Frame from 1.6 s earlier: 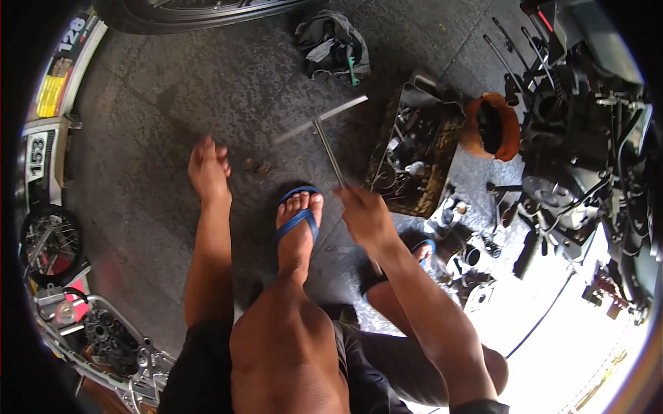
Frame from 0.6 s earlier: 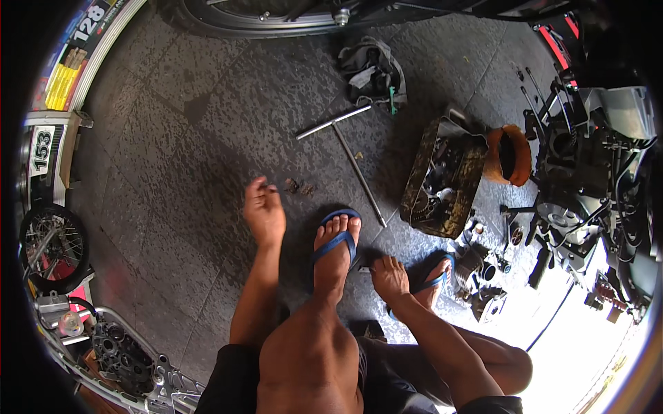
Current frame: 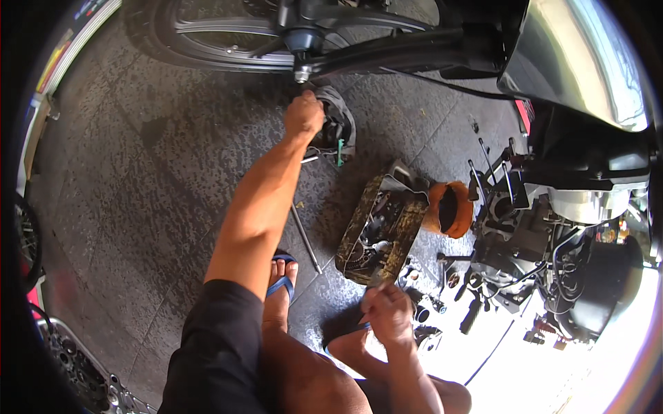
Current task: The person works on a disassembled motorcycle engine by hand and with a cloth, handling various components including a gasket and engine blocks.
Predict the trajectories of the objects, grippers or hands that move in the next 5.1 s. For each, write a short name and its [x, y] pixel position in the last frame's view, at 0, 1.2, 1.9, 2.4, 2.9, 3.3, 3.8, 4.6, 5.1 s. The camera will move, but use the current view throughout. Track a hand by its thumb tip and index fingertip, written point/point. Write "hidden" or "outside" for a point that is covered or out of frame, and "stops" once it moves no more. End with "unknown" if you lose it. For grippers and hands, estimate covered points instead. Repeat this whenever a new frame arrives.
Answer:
small flat metal scraper blade: [367, 316] [444, 266] [487, 239] [480, 237] [481, 236] [481, 236] [477, 233] [479, 235] [482, 230]
left hand: [318, 100]/[311, 101] [438, 264]/[437, 272] [479, 240]/[476, 251] [481, 223]/[476, 233] [483, 224]/[480, 239] [484, 221]/[485, 235] [478, 225]/[479, 236] [482, 225]/[482, 240] [481, 222]/[482, 232]
right hand: [371, 292]/[376, 290] [450, 267]/[448, 271] [489, 244]/[489, 244] [473, 254]/[492, 229] [473, 252]/[495, 228] [473, 249]/[494, 225] [467, 256]/[490, 228] [471, 251]/[491, 225] [465, 255]/[491, 228]

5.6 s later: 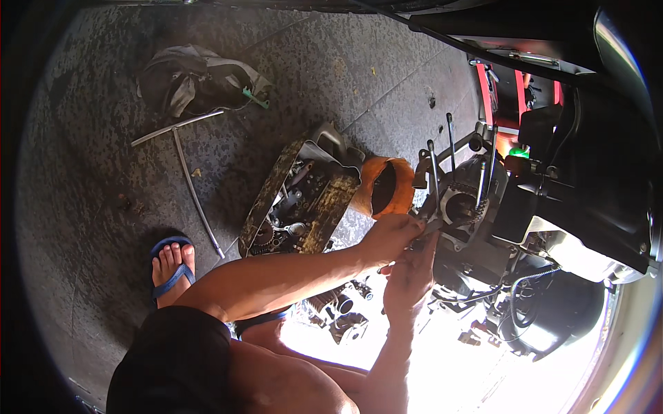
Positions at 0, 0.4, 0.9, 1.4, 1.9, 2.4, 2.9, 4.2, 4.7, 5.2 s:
small flat metal scraper blade: [426, 232] [427, 235] [430, 234] [430, 253] [457, 334] [451, 351] [450, 349] [418, 323] [412, 325] [404, 312]
left hand: [424, 226]/[419, 239] [430, 224]/[428, 236] [430, 232]/[426, 248] [425, 256]/[418, 266] [432, 224]/[439, 205] [429, 219]/[430, 212] [440, 218]/[429, 213] [241, 82]/[235, 73] [186, 69]/[170, 70] [395, 304]/[408, 291]
right hand: [407, 262]/[434, 232] [410, 260]/[440, 231] [426, 250]/[438, 226] [427, 261]/[432, 250] [463, 332]/[458, 343] [456, 350]/[452, 358] [456, 348]/[452, 355] [425, 327]/[424, 322] [417, 329]/[415, 324] [414, 309]/[399, 307]

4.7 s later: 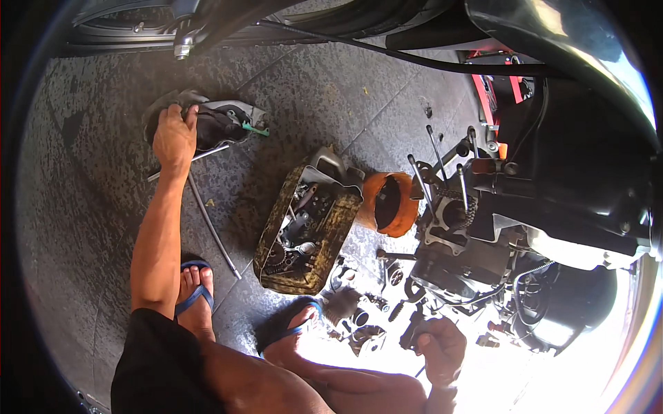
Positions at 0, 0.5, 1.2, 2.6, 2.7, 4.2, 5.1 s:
small flat metal scraper blade: [418, 330] [409, 318] hidden hidden hidden hidden hidden
left hand: [194, 109]/[179, 110] [400, 311]/[413, 298] [415, 205]/[420, 206] [424, 205]/[429, 205] [425, 204]/[430, 202] [431, 213]/[435, 210] [430, 212]/[439, 214]
right hand: [423, 333]/[422, 329] [418, 314]/[404, 314] [409, 340]/[396, 337] [413, 333]/[420, 312] [411, 335]/[418, 314] [412, 352]/[418, 339] [409, 355]/[418, 345]

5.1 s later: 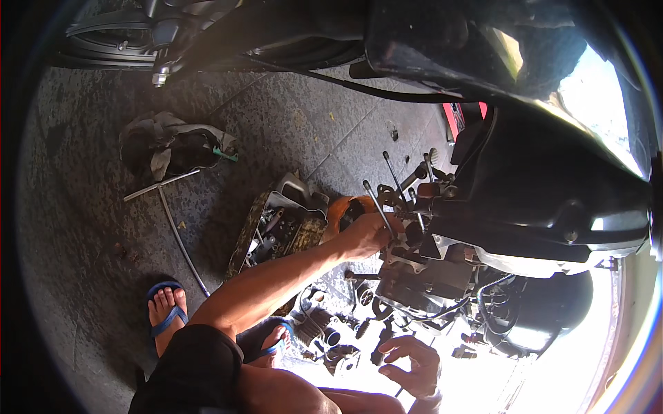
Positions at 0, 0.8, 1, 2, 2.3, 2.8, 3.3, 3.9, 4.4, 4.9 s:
left hand: [392, 232]/[401, 233] [394, 232]/[402, 230] [392, 235]/[401, 233] [397, 233]/[403, 229] [395, 233]/[404, 232] [394, 230]/[399, 229] [393, 232]/[397, 233] [393, 232]/[398, 234] [392, 230]/[397, 232] [382, 236]/[386, 235]

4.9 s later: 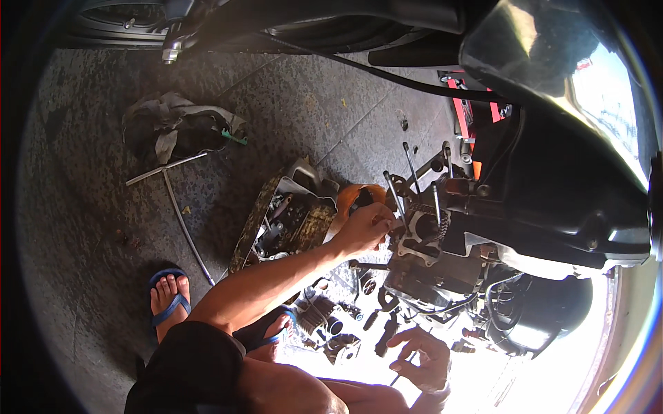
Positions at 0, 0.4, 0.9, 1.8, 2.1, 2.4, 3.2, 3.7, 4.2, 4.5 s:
small flat metal scraper blade: [398, 224] [401, 232] [401, 237] [403, 242] [403, 243] [405, 248] hidden hidden hidden hidden
left hand: [392, 226]/[396, 225] [394, 232]/[395, 232] [399, 235]/[396, 241] [396, 242]/[393, 243] [398, 243]/[394, 244] [400, 247]/[395, 247] [387, 233]/[386, 230] [402, 244]/[399, 238] stops

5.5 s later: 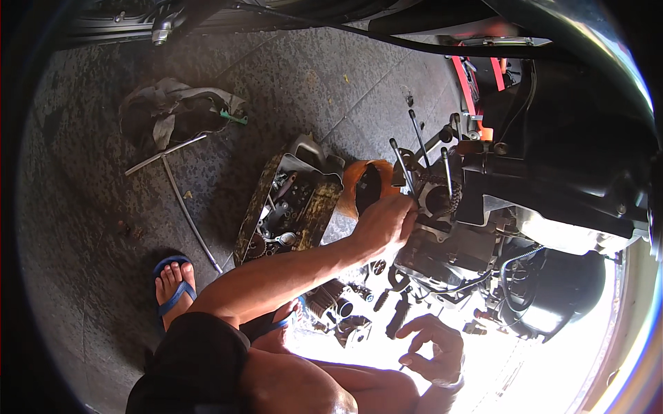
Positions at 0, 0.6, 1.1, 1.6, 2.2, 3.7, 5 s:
right hand: [399, 359]/[411, 351] [399, 361]/[413, 351] [399, 360]/[416, 350] [402, 362]/[419, 350] [404, 364]/[421, 352] stops

